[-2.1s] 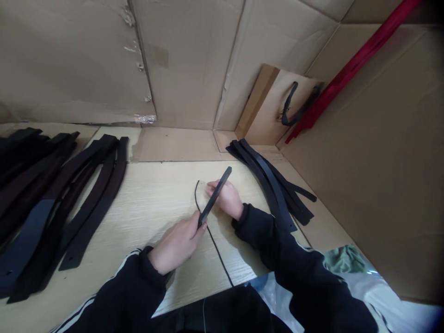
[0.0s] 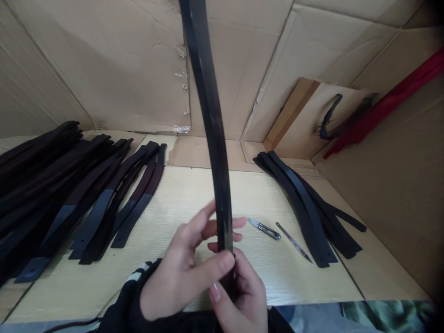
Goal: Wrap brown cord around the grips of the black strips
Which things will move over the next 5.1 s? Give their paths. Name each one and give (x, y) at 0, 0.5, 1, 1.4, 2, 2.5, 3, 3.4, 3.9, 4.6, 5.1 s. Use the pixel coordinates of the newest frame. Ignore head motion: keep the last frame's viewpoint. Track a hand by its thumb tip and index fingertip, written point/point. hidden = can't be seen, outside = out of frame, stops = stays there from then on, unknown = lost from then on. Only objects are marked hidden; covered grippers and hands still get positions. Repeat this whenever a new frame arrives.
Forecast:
curved black strip: (224, 217) (201, 226) (212, 231) (225, 239) (227, 232) (224, 237) (230, 239) (233, 250) (224, 229) (242, 220) (255, 226)
thin brown cord: (220, 269) (228, 274) (255, 257) (236, 247) (233, 247) (232, 248) (231, 255) (236, 264) (239, 274) (221, 219) (242, 237)
left hand: (226, 244)/(227, 203) (201, 210)/(209, 221) (204, 219)/(231, 220) (219, 245)/(237, 239) (224, 239)/(227, 254) (217, 230)/(229, 246) (219, 236)/(234, 241) (223, 245)/(236, 259) (222, 234)/(227, 245) (240, 228)/(241, 230) (233, 238)/(232, 250)
right hand: (207, 279)/(215, 247) (235, 268)/(224, 261) (266, 243)/(256, 259) (238, 241)/(240, 260) (228, 246)/(234, 261) (236, 247)/(233, 252) (228, 247)/(239, 249) (224, 249)/(232, 248) (237, 241)/(230, 232) (246, 230)/(242, 231) (260, 222)/(254, 226)

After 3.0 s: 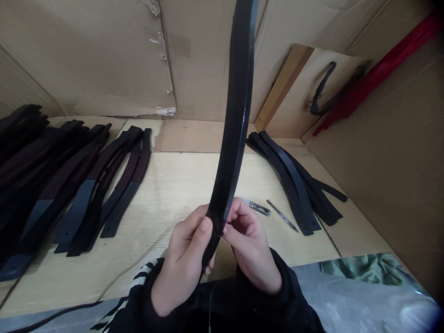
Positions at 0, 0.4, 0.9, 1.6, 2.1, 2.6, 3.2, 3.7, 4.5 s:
curved black strip: (218, 217) (221, 227) (212, 209) (230, 198) (243, 203) (238, 198) (228, 207) (224, 215) (221, 214)
thin brown cord: (219, 232) (223, 241) (226, 250) (204, 196) (229, 212) (233, 211) (231, 226) (226, 226) (214, 236)
left hand: (206, 215)/(223, 219) (210, 223)/(224, 236) (210, 214)/(216, 224) (229, 206)/(230, 208) (222, 217)/(221, 228) (229, 221)/(234, 229) (225, 233)/(233, 240) (223, 231)/(229, 241) (223, 232)/(227, 236)
right hand: (216, 225)/(228, 226) (212, 227)/(221, 226) (225, 219)/(217, 211) (234, 208)/(231, 209) (248, 197)/(243, 203) (245, 206)/(245, 203) (238, 222)/(236, 208) (233, 226)/(227, 211) (237, 233)/(225, 215)

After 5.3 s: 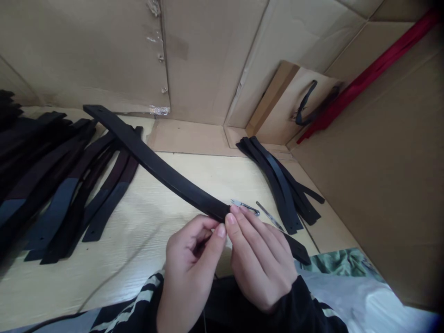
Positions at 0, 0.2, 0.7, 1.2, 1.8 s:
curved black strip: (219, 211) (218, 212) (216, 223) (221, 268) (221, 232)
thin brown cord: (212, 230) (213, 266) (224, 223) (226, 267) (211, 270)
left hand: (221, 224)/(225, 241) (224, 220)/(216, 244) (215, 232)/(216, 254) (228, 284)/(219, 277) (226, 242)/(227, 245)
right hand: (234, 228)/(224, 219) (233, 232)/(222, 223) (229, 243)/(220, 241) (229, 283)/(210, 258) (225, 249)/(224, 246)

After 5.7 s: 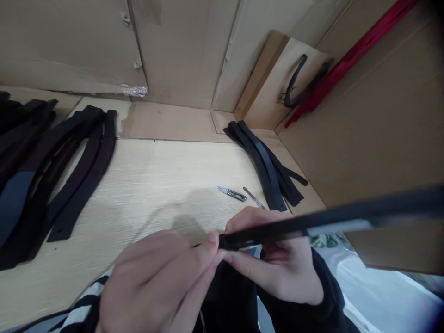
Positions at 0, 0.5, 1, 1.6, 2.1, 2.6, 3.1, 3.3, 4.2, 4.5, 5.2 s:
curved black strip: (234, 240) (222, 201) (214, 203) (239, 210) (242, 216) (231, 211) (232, 218) (235, 222) (232, 219) (225, 218) (197, 203)
thin brown cord: (221, 241) (218, 212) (212, 200) (231, 216) (224, 228) (223, 217) (213, 218) (215, 221) (213, 224) (213, 224) (188, 256)
left hand: (208, 252)/(223, 265) (210, 207)/(209, 214) (202, 198)/(199, 213) (222, 223)/(223, 246) (226, 228)/(228, 239) (213, 218)/(214, 222) (200, 221)/(190, 232) (198, 223)/(188, 235) (205, 232)/(212, 240) (200, 231)/(208, 244) (200, 209)/(200, 216)
right hand: (221, 259)/(225, 246) (213, 223)/(221, 211) (203, 249)/(223, 196) (244, 234)/(232, 214) (246, 240)/(232, 218) (230, 237)/(228, 214) (221, 239)/(228, 211) (232, 244)/(231, 221) (228, 237)/(228, 217) (219, 236)/(218, 217) (211, 223)/(207, 202)

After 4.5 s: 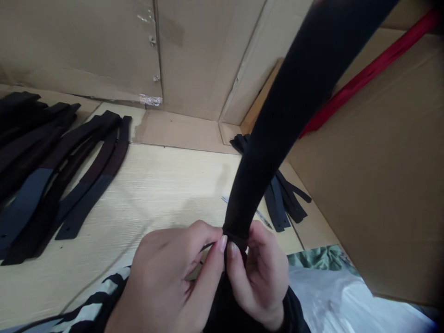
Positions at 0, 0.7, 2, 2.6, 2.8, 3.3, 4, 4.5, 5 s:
curved black strip: (237, 229) (211, 213) (212, 214) (215, 216) (215, 217) (216, 224) (216, 218) (214, 215) (213, 211)
thin brown cord: (228, 235) (201, 265) (216, 215) (216, 216) (217, 217) (218, 223) (215, 218) (214, 215) (214, 212)
left hand: (214, 241)/(223, 254) (213, 219)/(212, 226) (200, 215)/(194, 244) (202, 215)/(189, 248) (205, 216)/(191, 251) (210, 231)/(193, 253) (203, 223)/(191, 241) (203, 220)/(199, 234) (204, 219)/(208, 226)
right hand: (230, 247)/(231, 229) (222, 233)/(221, 213) (229, 250)/(213, 221) (228, 248)/(226, 205) (228, 252)/(222, 206) (228, 253)/(228, 229) (225, 247)/(225, 212) (225, 250)/(227, 212) (227, 253)/(216, 218)

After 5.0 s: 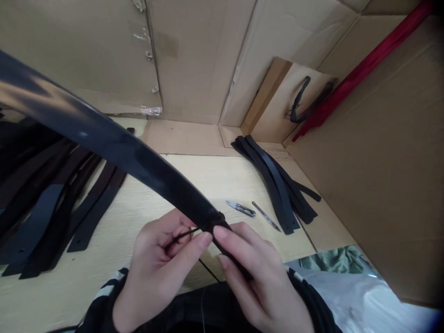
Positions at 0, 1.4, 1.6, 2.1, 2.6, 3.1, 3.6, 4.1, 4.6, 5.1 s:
curved black strip: (212, 219) (215, 224) (214, 224) (208, 232) (204, 234) (205, 225) (205, 215) (200, 222) (202, 228) (206, 229)
thin brown cord: (213, 221) (216, 224) (217, 226) (209, 230) (205, 232) (205, 224) (206, 216) (200, 222) (203, 226) (207, 227)
left hand: (203, 228)/(208, 236) (202, 228)/(194, 238) (204, 226)/(202, 233) (211, 244)/(205, 232) (208, 250)/(207, 225) (198, 234)/(197, 221) (198, 221)/(189, 228) (203, 234)/(200, 229) (201, 234)/(201, 229) (202, 238)/(202, 231)
right hand: (229, 262)/(213, 228) (228, 266)/(209, 236) (232, 256)/(218, 223) (237, 254)/(219, 218) (229, 261)/(226, 234) (232, 257)/(235, 238) (238, 253)/(229, 226) (249, 245)/(230, 227) (237, 253)/(242, 246) (237, 263)/(220, 254)

